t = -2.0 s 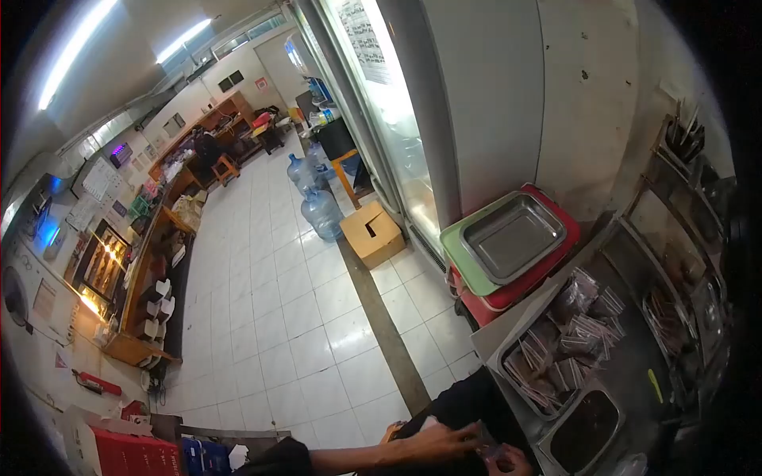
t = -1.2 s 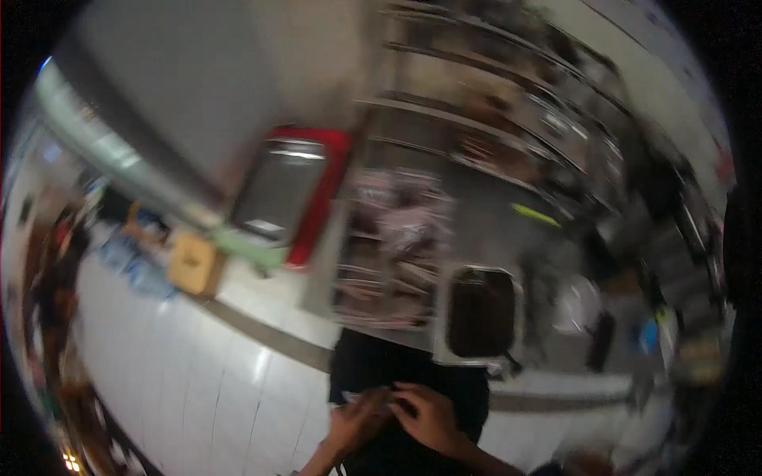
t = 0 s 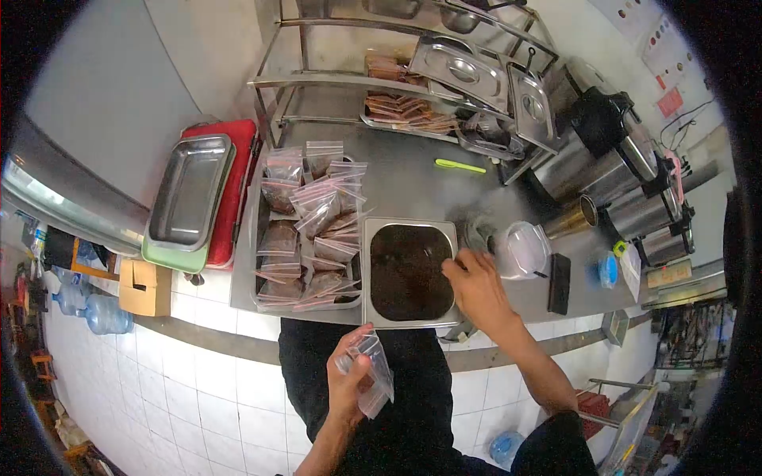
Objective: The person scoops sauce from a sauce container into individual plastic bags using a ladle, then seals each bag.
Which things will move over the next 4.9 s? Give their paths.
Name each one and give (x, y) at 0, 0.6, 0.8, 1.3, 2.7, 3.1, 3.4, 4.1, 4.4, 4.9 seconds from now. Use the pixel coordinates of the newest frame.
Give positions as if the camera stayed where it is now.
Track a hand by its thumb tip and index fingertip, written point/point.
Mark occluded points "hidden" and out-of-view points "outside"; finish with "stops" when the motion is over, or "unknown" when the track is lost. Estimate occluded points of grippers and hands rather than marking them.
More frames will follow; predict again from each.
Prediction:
black ladle: (433, 269) (423, 286) (441, 281) (483, 261) (484, 281) (478, 272) (477, 256) (454, 277) (429, 276) (465, 274)
small clear zip bag: (373, 357) (366, 360) (357, 361) (391, 298) (432, 269) (423, 267) (419, 264) (367, 274) (320, 325) (352, 339)
stack of empty zip bags: (370, 395) (358, 403) (337, 383) (366, 323) (412, 301) (403, 300) (399, 297) (345, 313) (302, 360) (330, 369)
left hand: (366, 356)/(367, 327) (375, 367)/(360, 331) (377, 372)/(352, 333) (410, 314)/(381, 265) (452, 281)/(419, 234) (448, 279)/(411, 232) (445, 277)/(407, 231) (393, 289)/(351, 248) (344, 331)/(299, 298) (376, 345)/(335, 311)
right hand: (456, 278)/(452, 268) (470, 290)/(472, 288) (484, 284)/(488, 285) (534, 265)/(540, 270) (557, 283)/(573, 284) (544, 282)/(560, 281) (537, 275)/(547, 273) (494, 284)/(503, 279) (448, 287)/(453, 287) (499, 295)/(508, 292)

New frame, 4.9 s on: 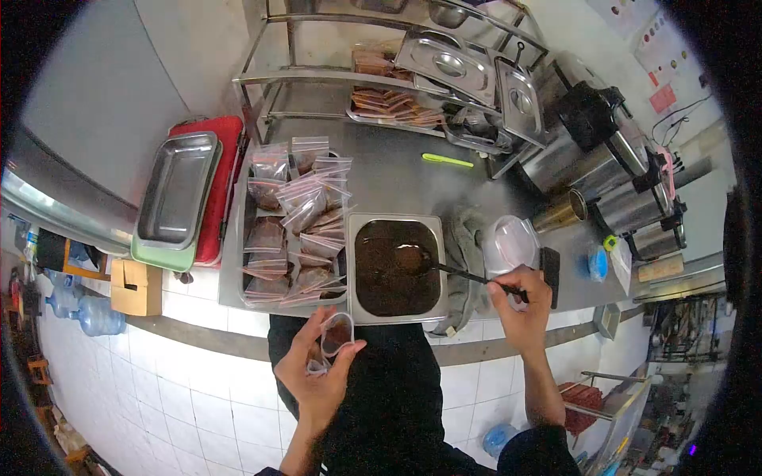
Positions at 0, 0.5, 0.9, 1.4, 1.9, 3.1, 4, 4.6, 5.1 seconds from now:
black ladle: (448, 269) (492, 280) (472, 292) (474, 284) (433, 281) hidden (407, 303) stops
small clear zip bag: (337, 334) (395, 297) (407, 297) (399, 296) (370, 309) (265, 341) (192, 269) hidden hidden
small clear zip bag: hidden hidden hidden hidden hidden hidden hidden (278, 377) (297, 392)
stack of empty zip bags: (316, 365) (372, 333) (385, 329) (378, 331) (351, 341) (251, 383) (239, 384) (274, 381) (292, 397)
left hand: (361, 340)/(320, 307) (417, 309)/(378, 265) (429, 305)/(390, 261) (417, 308)/(379, 266) (387, 317)/(352, 281) (269, 344)/(262, 336) (195, 338)/(203, 343) (238, 331)/(241, 336) (254, 346)/(257, 347)
right hand: (486, 289)/(494, 286) (539, 306)/(547, 303) (535, 321)/(544, 316) (522, 317)/(527, 311) (461, 299)/(466, 279) (272, 344)/(245, 323) (208, 276)/(198, 271) (297, 385)/(289, 376) (312, 401)/(300, 391)

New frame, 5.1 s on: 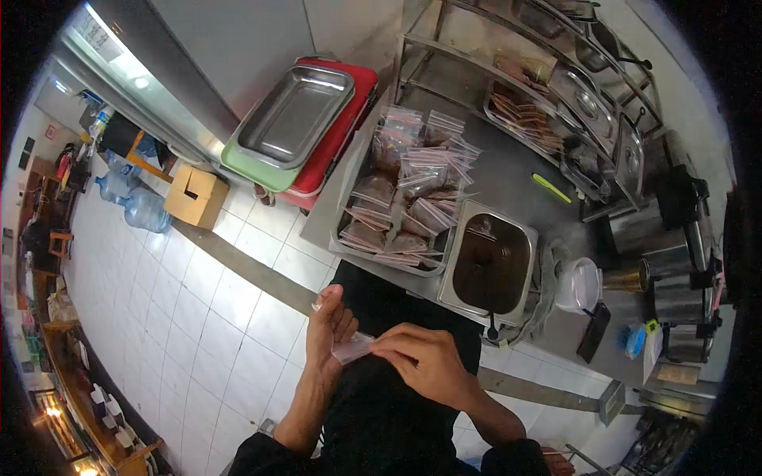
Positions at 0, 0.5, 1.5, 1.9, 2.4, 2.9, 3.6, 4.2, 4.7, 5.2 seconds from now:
black ladle: (489, 300) (489, 300) (489, 300) (489, 300) (489, 300) (489, 300) (489, 300) (492, 281) (523, 281) (508, 281)
steel sauce container: (492, 263) (492, 263) (492, 263) (492, 263) (492, 263) (492, 263) (492, 263) (492, 263) (507, 268) (508, 272)
small clear zip bag: (362, 346) (377, 302) (387, 320) (392, 332) (400, 342) (382, 348) (418, 335) (448, 321) (473, 323) (480, 330)
stack of empty zip bags: (348, 350) (350, 365) hidden hidden (332, 349) (335, 356) (394, 365) (426, 350) (442, 325) (450, 331)
left hand: (332, 287)/(334, 289) (382, 351)/(369, 342) (386, 348)/(373, 354) (400, 371)/(400, 337) (381, 355)/(375, 349) (400, 379)/(411, 346) (433, 349)/(418, 313) (459, 317)/(451, 301) (484, 330)/(476, 303) (488, 342)/(483, 308)
right hand: (378, 360)/(372, 346) (394, 339)/(399, 332) (398, 349)/(399, 339) (407, 355)/(414, 334) (415, 370)/(426, 341) (412, 370)/(425, 347) (570, 318)/(553, 301) (500, 321)/(508, 312) (554, 309)/(554, 302) (530, 305)/(534, 304)

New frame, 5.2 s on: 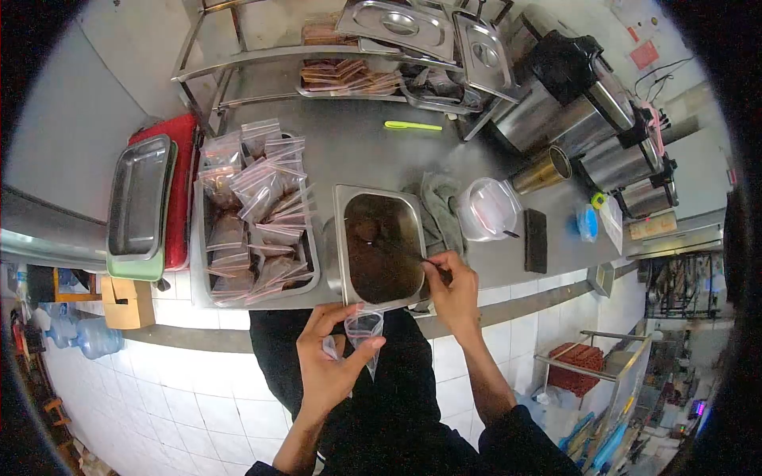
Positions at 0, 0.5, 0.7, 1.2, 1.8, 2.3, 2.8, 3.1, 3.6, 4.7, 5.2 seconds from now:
black ladle: (399, 249) (414, 254) (421, 253) (477, 221) (468, 227) (460, 243) (457, 234) (461, 221) (432, 232) (439, 254) (463, 255)
steel sauce container: (382, 246) (360, 252) stops
small clear zip bag: (366, 331) (335, 340) (312, 342) (340, 251) (379, 245) (378, 247) (371, 246) (368, 248) (293, 261) (313, 316) (367, 268)
stack of empty zip bags: (332, 347) (308, 356) (284, 367) (318, 283) (355, 278) (350, 281) (345, 283) (342, 285) (267, 310) (288, 357) (341, 310)
left hand: (381, 340)/(359, 307) (350, 350)/(331, 318) (339, 358)/(304, 318) (363, 270)/(324, 227) (407, 265)/(365, 218) (403, 263)/(358, 220) (400, 266)/(355, 221) (400, 267)/(351, 219) (328, 281)/(271, 239) (340, 331)/(288, 292) (392, 285)/(343, 242)
right hand: (429, 265)/(434, 262) (445, 275)/(453, 275) (457, 275)/(466, 275) (523, 260)/(532, 257) (524, 267)/(537, 263) (518, 276)/(534, 277) (502, 275)/(520, 276) (505, 272)/(516, 269) (475, 258)/(479, 251) (492, 270)/(497, 264) (529, 283)/(543, 277)

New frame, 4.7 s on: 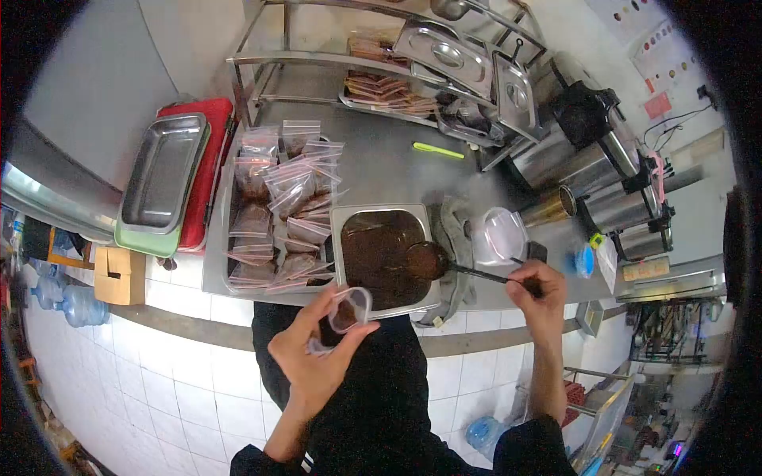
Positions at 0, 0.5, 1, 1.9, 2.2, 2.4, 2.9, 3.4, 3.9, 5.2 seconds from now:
black ladle: (460, 269) (487, 269) (475, 278) (433, 281) (384, 293) stops
small clear zip bag: (349, 309) (409, 269) (399, 273) (370, 288) (368, 316) (335, 337) (307, 372) (264, 375) (225, 239) hidden
stack of empty zip bags: (318, 346) (380, 305) (372, 310) (341, 325) (340, 358) (299, 379) (267, 415) (247, 407) (233, 356) (233, 264)
left hand: (372, 325)/(327, 283) (428, 287)/(391, 243) (421, 287)/(385, 244) (387, 303)/(350, 264) (376, 327)/(347, 296) (347, 349)/(316, 329) (299, 382)/(293, 371) (268, 380)/(262, 373) (237, 355)/(232, 350) (228, 272)/(221, 264)
right hand: (506, 286)/(511, 282) (542, 296)/(553, 291) (529, 311)/(542, 308) (468, 296)/(470, 282) (388, 349)/(377, 329) (372, 349)/(359, 340) (338, 373)/(310, 363) (275, 378)/(253, 365) (238, 238)/(230, 234) (247, 206)/(248, 194)

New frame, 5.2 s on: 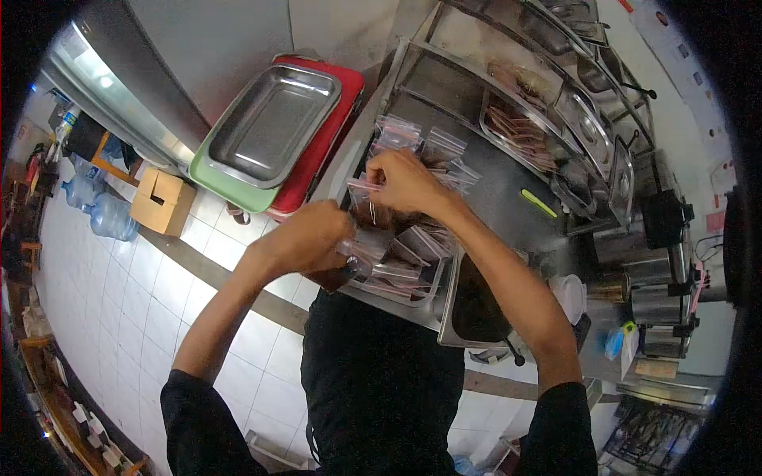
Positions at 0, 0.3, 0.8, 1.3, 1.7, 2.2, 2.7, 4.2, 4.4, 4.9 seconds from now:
small clear zip bag: hidden hidden hidden hidden hidden (355, 406) (394, 350) (405, 369) (403, 371) (395, 384)
stack of empty zip bags: (348, 252) (360, 203) (345, 214) (348, 187) (308, 270) (342, 407) (358, 392) (353, 384) (347, 388) (349, 395)
bunch of sauce-filled bags: (366, 248) (369, 218) (362, 229) (367, 202) stops
bunch of sauce-filled bags: (369, 200) (381, 181) (366, 187) (377, 163) (379, 169) stops
left hand: (339, 259)/(333, 248) (355, 214)/(353, 206) (346, 220)/(345, 213) (356, 191)/(356, 183) (330, 207)/(321, 199) (332, 351)/(328, 371) (346, 340)/(347, 353) (388, 376)/(373, 368) (383, 379)/(376, 379) (409, 403)/(426, 378)
right hand: (374, 196)/(379, 184) (380, 189)/(376, 174) (388, 196)/(376, 194) (386, 173)/(380, 169) (393, 287)/(381, 263) (361, 411)/(357, 400) (418, 370)/(415, 371) (422, 384)/(426, 371) (423, 391)/(427, 372) (422, 398)/(430, 379)

